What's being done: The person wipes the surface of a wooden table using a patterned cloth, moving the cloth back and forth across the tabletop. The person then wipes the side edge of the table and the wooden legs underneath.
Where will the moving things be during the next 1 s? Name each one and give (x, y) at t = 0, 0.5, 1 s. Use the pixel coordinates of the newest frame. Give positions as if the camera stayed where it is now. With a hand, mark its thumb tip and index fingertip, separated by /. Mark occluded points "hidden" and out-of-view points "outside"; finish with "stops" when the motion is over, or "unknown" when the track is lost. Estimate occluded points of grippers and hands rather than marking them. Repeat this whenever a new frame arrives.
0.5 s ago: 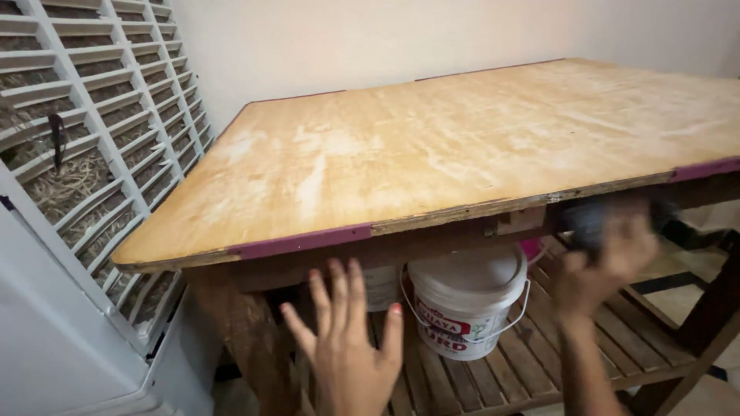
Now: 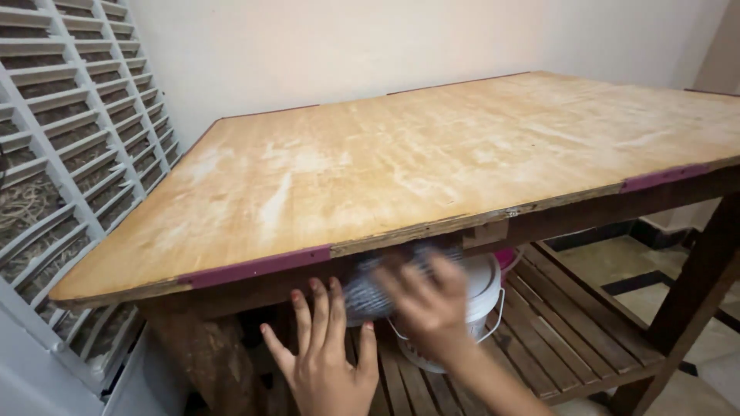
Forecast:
dark blue patterned cloth: (393, 281) (427, 260) (532, 235)
left hand: (366, 324)/(332, 283) (355, 336)/(332, 285) (354, 346)/(334, 282)
right hand: (394, 275)/(377, 268) (416, 265)/(419, 262) (519, 250)/(538, 210)

